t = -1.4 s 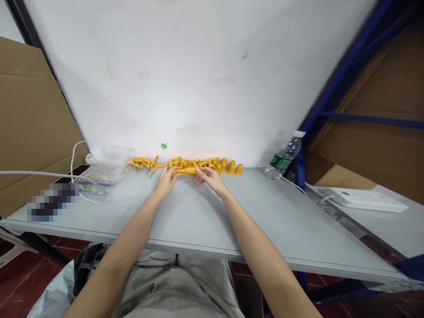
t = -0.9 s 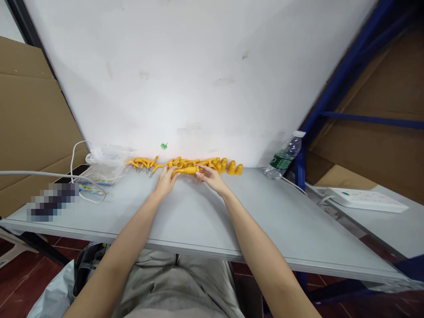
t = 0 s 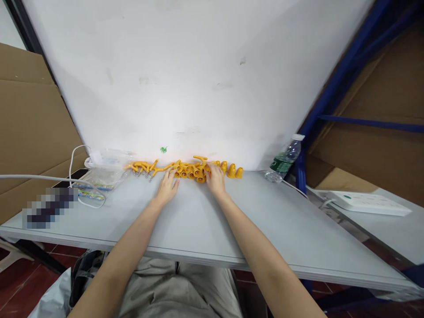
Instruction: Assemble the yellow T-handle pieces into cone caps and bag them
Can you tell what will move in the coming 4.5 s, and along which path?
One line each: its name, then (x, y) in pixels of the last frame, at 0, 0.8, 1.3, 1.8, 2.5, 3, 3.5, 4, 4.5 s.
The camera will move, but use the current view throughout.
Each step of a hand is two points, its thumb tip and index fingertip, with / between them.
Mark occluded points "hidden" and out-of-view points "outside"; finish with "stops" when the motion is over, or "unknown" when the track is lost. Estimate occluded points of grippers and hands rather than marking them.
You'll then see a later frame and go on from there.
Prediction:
yellow cone cap: (224, 166) (224, 166) (224, 166) (224, 166) (224, 166) (225, 168) (224, 167) (205, 169) (191, 177)
yellow T-handle piece: (153, 166) (153, 166) (153, 166) (153, 166) (153, 166) (155, 165) (157, 161) (158, 169) (164, 173)
left hand: (178, 179)/(179, 169) (178, 181)/(180, 172) (178, 182)/(181, 172) (178, 183)/(181, 173) (177, 183)/(181, 178) (160, 174)/(160, 169) (157, 166)/(154, 162) (169, 170)/(164, 168) (158, 168)/(164, 166)
right hand: (208, 172)/(204, 163) (232, 175)/(234, 165) (214, 173)/(214, 171) (221, 171)/(219, 171) (223, 176)/(224, 175) (222, 173)/(228, 169) (220, 172)/(225, 167) (204, 175)/(206, 168) (194, 182)/(192, 175)

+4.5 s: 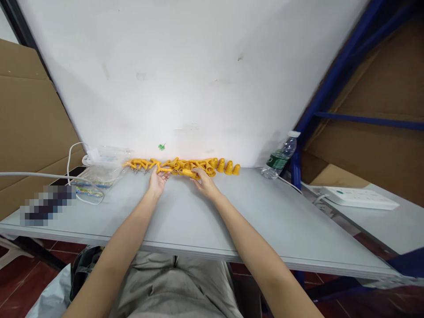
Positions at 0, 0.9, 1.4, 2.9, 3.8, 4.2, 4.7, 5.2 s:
yellow cone cap: (189, 174) (186, 173) (190, 169) (189, 170) (189, 172) (204, 157) (207, 164) (201, 161)
yellow T-handle piece: (162, 170) (170, 170) (178, 170) (176, 171) (177, 173) (195, 149) (202, 160) (204, 155)
left hand: (156, 165)/(162, 164) (163, 165)/(171, 165) (174, 171)/(172, 163) (177, 173)/(176, 168) stops
right hand: (192, 178)/(190, 172) (191, 177)/(188, 170) (195, 171)/(194, 164) (194, 173)/(191, 164) (194, 168)/(195, 172) (204, 162)/(210, 157) (204, 167)/(206, 159) (200, 167)/(198, 161)

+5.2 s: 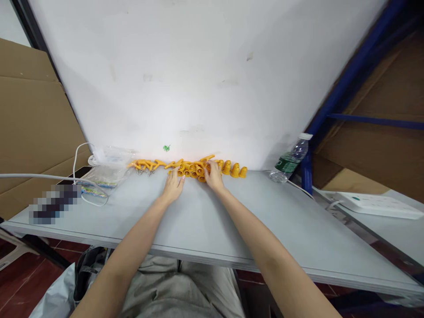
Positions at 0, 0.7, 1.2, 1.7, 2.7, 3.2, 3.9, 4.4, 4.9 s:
left hand: (184, 176)/(181, 167) (185, 177)/(183, 170) (184, 177)/(183, 170) (184, 177)/(183, 170) (185, 178)/(185, 170) (186, 179)/(185, 173) (178, 171)/(178, 171) (157, 165)/(156, 162) (154, 171)/(158, 170)
right hand: (206, 169)/(204, 163) (213, 166)/(213, 160) (221, 162)/(218, 152) unknown

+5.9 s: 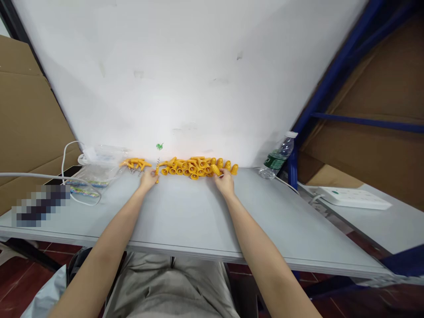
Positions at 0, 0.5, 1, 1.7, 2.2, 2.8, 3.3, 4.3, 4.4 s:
yellow cone cap: (215, 170) (215, 167) (194, 166) (191, 169) stops
yellow T-handle piece: (156, 171) (152, 172) (164, 173) (166, 173) (175, 173) stops
left hand: (158, 174)/(156, 173) (154, 171)/(155, 171) (164, 176)/(165, 169) (165, 177)/(165, 168) (170, 175)/(172, 164) (172, 174)/(175, 166) (174, 174)/(176, 166) stops
right hand: (213, 172)/(217, 171) (211, 169)/(218, 167) (195, 170)/(197, 166) (192, 172)/(195, 167) (190, 173)/(190, 166) (196, 166)/(197, 179) stops

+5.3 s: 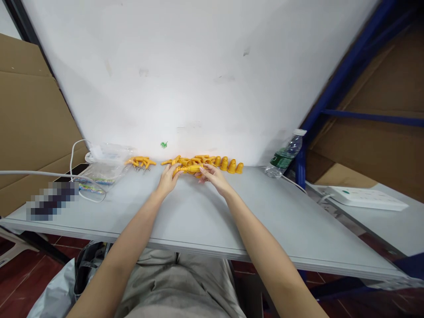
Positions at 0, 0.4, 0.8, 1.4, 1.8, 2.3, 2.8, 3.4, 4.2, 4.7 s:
yellow cone cap: (193, 169) (194, 168) (194, 169) (209, 157) (201, 159) hidden hidden hidden hidden hidden
yellow T-handle piece: (180, 170) (180, 169) (181, 170) (196, 151) (194, 154) hidden hidden hidden hidden hidden
yellow cone cap: (240, 167) (240, 167) (240, 167) (240, 167) (240, 167) (240, 167) (240, 168) (248, 173) (233, 176) (233, 176)
left hand: (182, 170)/(181, 165) (181, 170)/(181, 165) (182, 170)/(181, 165) (179, 168)/(179, 159) (182, 170)/(184, 164) (183, 171)/(185, 166) (184, 173)/(186, 168) (184, 174)/(187, 169) (182, 175)/(184, 178) (150, 168)/(150, 165)
right hand: (198, 168)/(197, 166) (198, 167)/(198, 166) (200, 165)/(198, 170) (213, 154)/(215, 157) (200, 162)/(201, 155) (204, 161)/(207, 152) (237, 173)/(242, 165) (243, 173)/(248, 170) (226, 177)/(231, 174) (226, 178)/(228, 176)

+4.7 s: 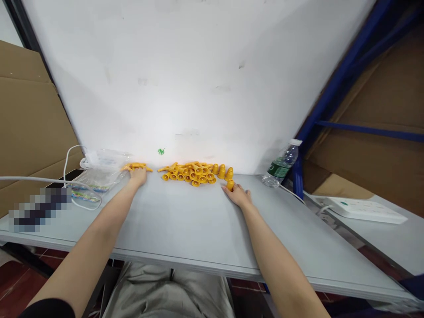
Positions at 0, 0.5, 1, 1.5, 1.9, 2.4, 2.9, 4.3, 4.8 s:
yellow cone cap: (230, 185) (227, 184) (195, 181) (187, 184) (189, 185) (190, 183) stops
yellow T-handle piece: (146, 170) (149, 157) (162, 174) (168, 179) (164, 176) (164, 180) hidden (174, 180) (176, 180)
left hand: (146, 174)/(146, 171) (146, 161)/(142, 157) (170, 175)/(168, 172) (169, 172)/(170, 177) (158, 175)/(162, 175) (159, 174)/(165, 175) unknown
right hand: (223, 186)/(225, 184) (229, 190)/(229, 185) (190, 183)/(194, 180) (186, 187)/(184, 181) (188, 188)/(186, 182) (189, 186)/(188, 180) (192, 183)/(188, 175) (192, 179)/(195, 181) (192, 182)/(192, 177)

